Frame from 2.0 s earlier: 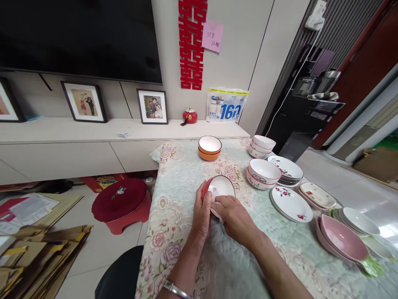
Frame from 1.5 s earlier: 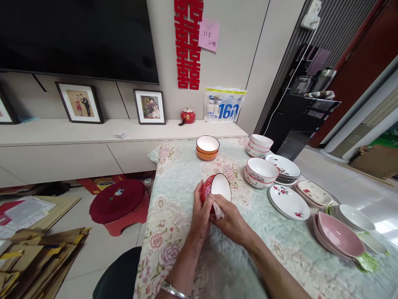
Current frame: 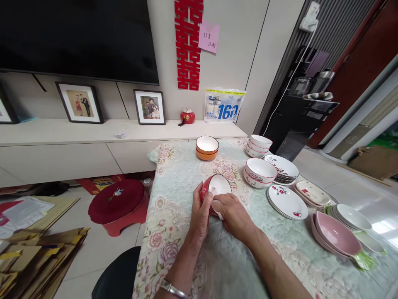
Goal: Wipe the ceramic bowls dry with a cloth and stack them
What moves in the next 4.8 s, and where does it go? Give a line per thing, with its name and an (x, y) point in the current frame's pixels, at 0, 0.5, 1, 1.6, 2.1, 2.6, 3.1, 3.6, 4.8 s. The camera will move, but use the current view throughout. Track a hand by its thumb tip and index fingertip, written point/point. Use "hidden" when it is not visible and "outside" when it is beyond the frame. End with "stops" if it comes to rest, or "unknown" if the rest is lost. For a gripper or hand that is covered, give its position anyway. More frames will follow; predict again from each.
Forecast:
red ceramic bowl with white interior: (216, 190) (215, 190) (216, 189) (215, 189) (216, 189) (216, 189) (216, 189) (216, 189) (224, 203)
small white cloth: (218, 210) (218, 209) (222, 204) (222, 207) (217, 208) (217, 208) (220, 207) (223, 205) (250, 196)
left hand: (208, 191)/(203, 182) (209, 192)/(203, 183) (215, 196)/(202, 182) (215, 196)/(202, 182) (213, 194)/(202, 183) (211, 193)/(203, 183) (212, 195)/(201, 183) (216, 197)/(201, 183) (203, 191)/(214, 188)

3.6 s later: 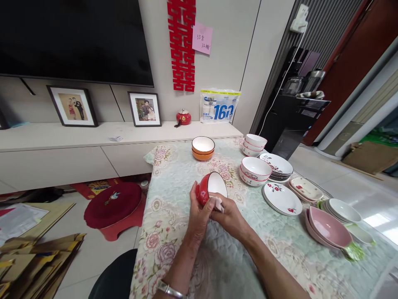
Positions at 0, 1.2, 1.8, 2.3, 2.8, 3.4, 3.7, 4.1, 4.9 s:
red ceramic bowl with white interior: (212, 189) (219, 202) (219, 202) (220, 201) (224, 205) (217, 209) (223, 206) (227, 213) (222, 212)
small white cloth: (218, 203) (244, 194) (238, 188) (213, 188) (239, 194) (220, 191) (237, 194) (241, 198) (228, 201)
left hand: (211, 196)/(197, 183) (198, 191)/(210, 187) (210, 198)/(204, 206) (215, 203)/(215, 206) (213, 200)/(210, 212) (215, 202)/(212, 212) (210, 201)/(206, 212) (217, 205)/(213, 213) (215, 204)/(210, 214)
right hand: (209, 211)/(204, 204) (240, 204)/(230, 187) (244, 182)/(232, 180) (212, 209)/(204, 198) (239, 181)/(230, 180) (221, 200)/(215, 189) (237, 183)/(230, 179) (239, 184)/(235, 186) (230, 192)/(223, 186)

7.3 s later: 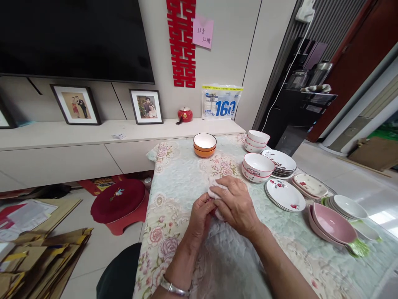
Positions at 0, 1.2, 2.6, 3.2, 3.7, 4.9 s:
small white cloth: (215, 195) (216, 196) (229, 203) (230, 202) (229, 196) (226, 183)
left hand: (218, 200)/(216, 202) (223, 205)/(220, 206) (217, 202)/(214, 210) (216, 201)/(213, 210) (218, 200)/(220, 203) (217, 199)/(215, 206)
right hand: (218, 199)/(211, 189) (222, 198)/(215, 193) (228, 195)/(224, 192) (228, 195)/(224, 192) (230, 189)/(226, 184) (230, 189)/(225, 177)

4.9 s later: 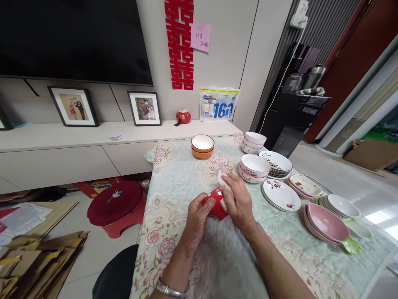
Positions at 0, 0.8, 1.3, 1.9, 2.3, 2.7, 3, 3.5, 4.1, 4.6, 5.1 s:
red ceramic bowl with white interior: (217, 204) (215, 199) (215, 196) (212, 190) (215, 192) (216, 201) (214, 190) (209, 188) stops
small white cloth: (223, 184) (237, 197) (237, 199) (211, 202) (214, 208) (213, 193) (211, 213) (208, 205) (207, 209) (208, 212) (213, 209)
left hand: (214, 199)/(212, 206) (199, 192)/(200, 190) (199, 190)/(201, 184) (203, 191)/(205, 182) (205, 193)/(205, 181) (211, 196)/(211, 183) (212, 197)/(203, 182) (201, 191)/(195, 180) (201, 191)/(195, 182) (200, 192)/(195, 182) (204, 193)/(195, 181)
right hand: (226, 189)/(222, 178) (232, 183)/(227, 183) (234, 184)/(232, 187) (206, 207)/(209, 203) (212, 204)/(211, 206) (216, 200)/(210, 190) (209, 203)/(206, 208) (214, 215)/(200, 206) (213, 213)/(199, 207) (206, 215)/(198, 209) (207, 210)/(201, 208)

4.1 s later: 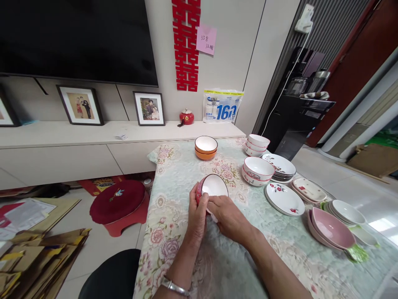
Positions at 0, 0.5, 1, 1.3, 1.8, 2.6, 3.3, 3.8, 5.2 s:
small white cloth: (211, 210) (211, 214) (217, 211) (214, 215) (212, 218) (214, 216) stops
right hand: (216, 215)/(202, 208) (210, 217)/(202, 210) (211, 212)/(205, 210) (217, 215)/(205, 209) (213, 217)/(203, 212) (219, 216)/(209, 213) (221, 214)/(210, 210) (214, 214)/(209, 213) (219, 214)/(213, 214)

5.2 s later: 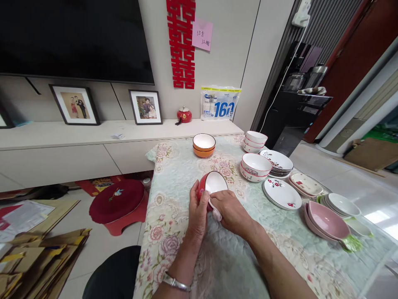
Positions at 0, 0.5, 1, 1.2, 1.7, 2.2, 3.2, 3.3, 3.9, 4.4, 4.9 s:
red ceramic bowl with white interior: hidden (213, 188) (210, 187) (211, 187) (212, 186) (212, 185) (218, 198) (219, 200) (222, 199) (212, 190) (211, 190)
small white cloth: (216, 213) (214, 214) (221, 199) (214, 213) (215, 210) (221, 199) (243, 189) (246, 187) (238, 176) (228, 177) (221, 184)
right hand: (218, 211)/(211, 210) (213, 213)/(207, 210) (211, 207)/(213, 206) (215, 211)/(209, 211) (214, 211)/(209, 210) (213, 206)/(215, 207) (231, 193)/(225, 186) (235, 188)/(229, 184) (232, 185)/(232, 172) (228, 186)/(224, 179) (225, 190)/(221, 185)

